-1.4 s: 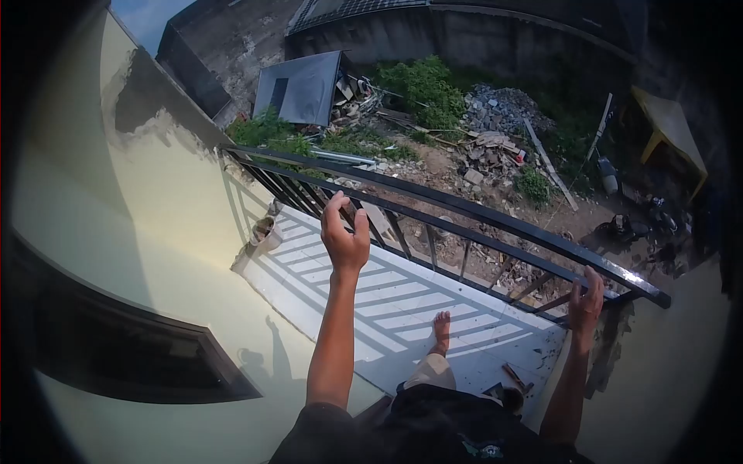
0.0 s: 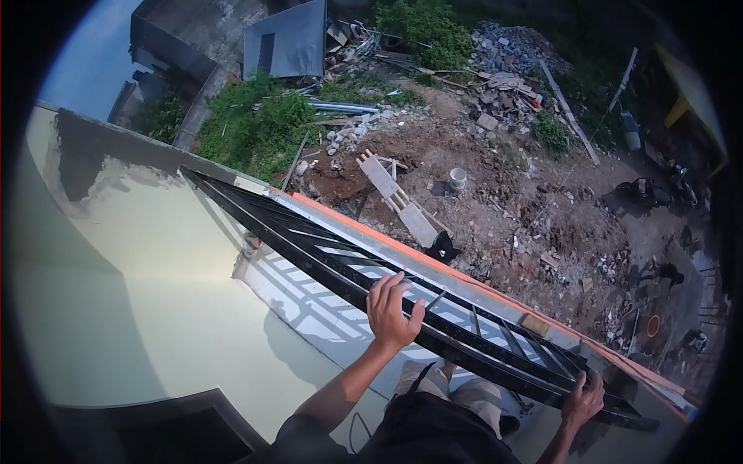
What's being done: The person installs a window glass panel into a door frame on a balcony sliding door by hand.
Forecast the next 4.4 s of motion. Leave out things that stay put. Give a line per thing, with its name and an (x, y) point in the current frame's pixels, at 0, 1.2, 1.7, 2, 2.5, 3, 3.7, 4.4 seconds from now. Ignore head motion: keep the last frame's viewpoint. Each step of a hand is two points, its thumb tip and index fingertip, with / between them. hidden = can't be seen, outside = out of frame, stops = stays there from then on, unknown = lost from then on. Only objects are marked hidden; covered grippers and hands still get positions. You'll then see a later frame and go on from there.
left hand: (419, 301)/(409, 287) (431, 284)/(416, 278) stops
right hand: (585, 376)/(594, 372) (594, 356)/(598, 356) unknown

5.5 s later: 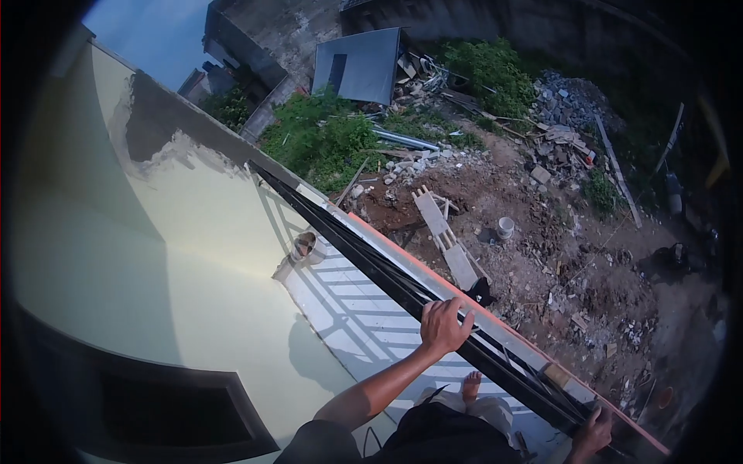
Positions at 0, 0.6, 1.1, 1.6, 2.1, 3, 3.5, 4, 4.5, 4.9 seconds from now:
left hand: (470, 313)/(462, 307) (470, 314)/(461, 310) (476, 308)/(464, 302) (677, 381)/(693, 341) (557, 366)/(561, 341) (463, 308)/(461, 300) (450, 310)/(451, 304) (448, 316)/(448, 309) (445, 317)/(444, 311) (473, 318)/(468, 312)
right hand: (600, 408)/(601, 412) (592, 410)/(600, 411) (604, 392)/(609, 395) (616, 393)/(620, 395) (597, 401)/(598, 403) (593, 400)/(593, 407) (591, 405)/(592, 411) (590, 410)/(593, 413) stops

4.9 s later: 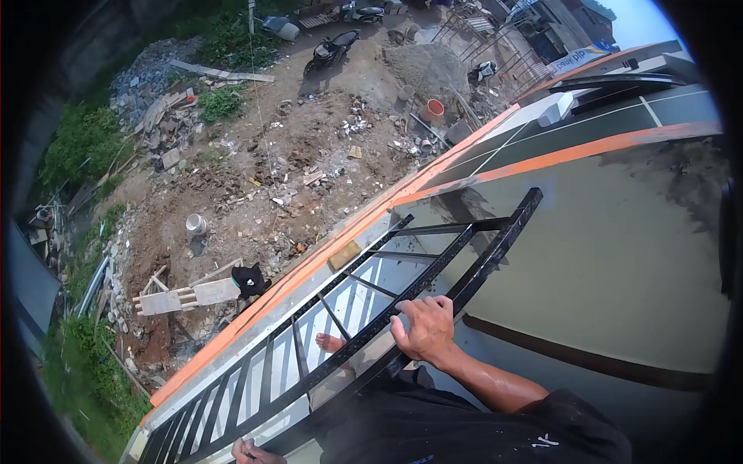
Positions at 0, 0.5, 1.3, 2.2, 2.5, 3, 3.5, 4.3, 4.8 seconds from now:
left hand: (249, 431)/(243, 428) (259, 383)/(252, 380) (263, 377)/(255, 377) (240, 433)/(226, 434) (305, 410)/(292, 410) (392, 342)/(384, 336) (493, 373)/(486, 372) (509, 406)/(509, 403) (520, 437)/(519, 435)
right hand: (397, 319)/(403, 310) (398, 320)/(404, 309) (398, 320)/(405, 310) (423, 360)/(444, 340) (438, 382)/(437, 374) (486, 418)/(484, 417) (457, 431)/(451, 431) (456, 452)/(449, 451) outside

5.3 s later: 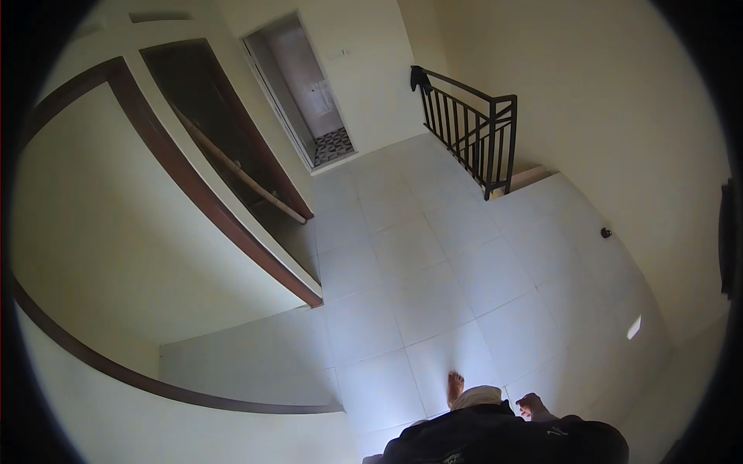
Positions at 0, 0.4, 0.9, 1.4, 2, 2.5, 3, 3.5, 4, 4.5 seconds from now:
left hand: (382, 423)/(383, 422) (380, 385)/(380, 388) (387, 322)/(382, 324) (367, 295)/(376, 276) (358, 202)/(363, 192) (336, 160)/(344, 151) (332, 142)/(338, 142) (321, 117)/(326, 115) (307, 116)/(317, 113) (309, 117)/(318, 117)
right hand: (517, 406)/(518, 404) (465, 273)/(468, 271) (488, 305)/(495, 301) (431, 259)/(427, 244) (398, 165)/(387, 169) (368, 138)/(363, 139) (350, 116)/(345, 116) (343, 108)/(339, 108) (319, 107)/(324, 108) (313, 115)/(321, 115)

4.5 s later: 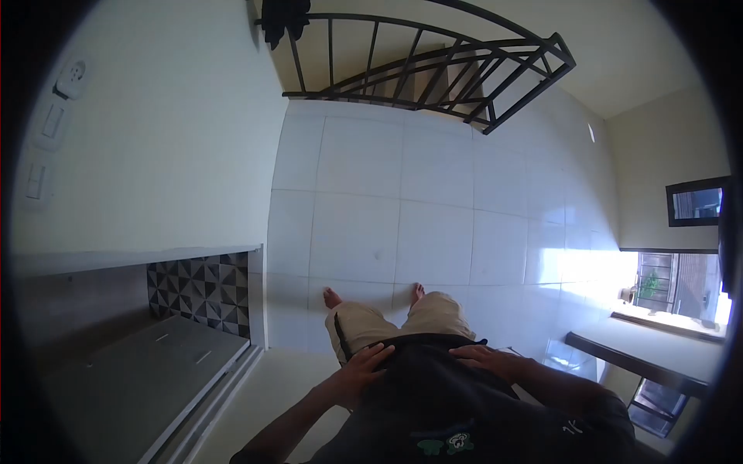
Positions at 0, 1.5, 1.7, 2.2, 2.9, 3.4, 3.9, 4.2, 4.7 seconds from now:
left hand: (380, 401)/(400, 371) (560, 302)/(566, 306) (575, 285)/(580, 292) (609, 271)/(610, 282) (643, 275)/(642, 282) (658, 281)/(656, 291) (664, 281)/(664, 288) (667, 282)/(668, 285) (668, 281)/(668, 275)
right hand: (474, 388)/(455, 360) (561, 357)/(570, 332) (582, 342)/(587, 318) (611, 326)/(615, 308) (636, 314)/(637, 303) (654, 311)/(653, 305) (661, 311)/(661, 303) (664, 308)/(663, 301) (673, 287)/(674, 280)

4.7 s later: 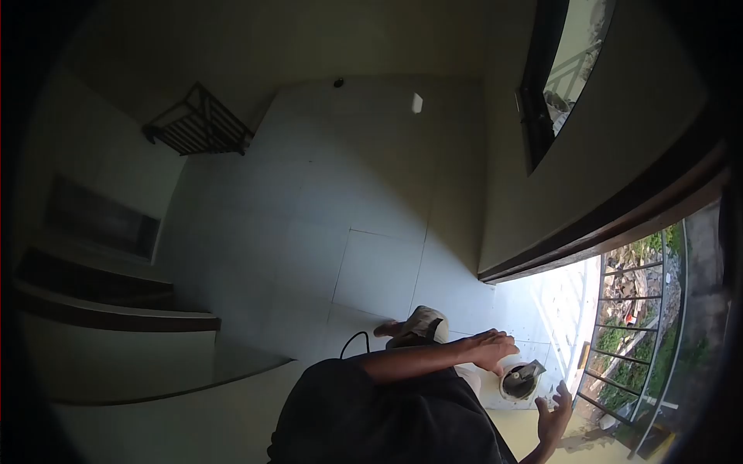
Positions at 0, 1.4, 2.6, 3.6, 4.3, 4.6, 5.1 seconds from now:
left hand: (493, 373)/(510, 351) (498, 293)/(488, 279) (660, 237)/(649, 176) unknown
right hand: (535, 405)/(560, 383) (651, 213)/(701, 219) (595, 326)/(610, 311) (556, 366)/(561, 361) (554, 383)/(559, 380) (534, 408)/(538, 407) (514, 409)/(514, 410)

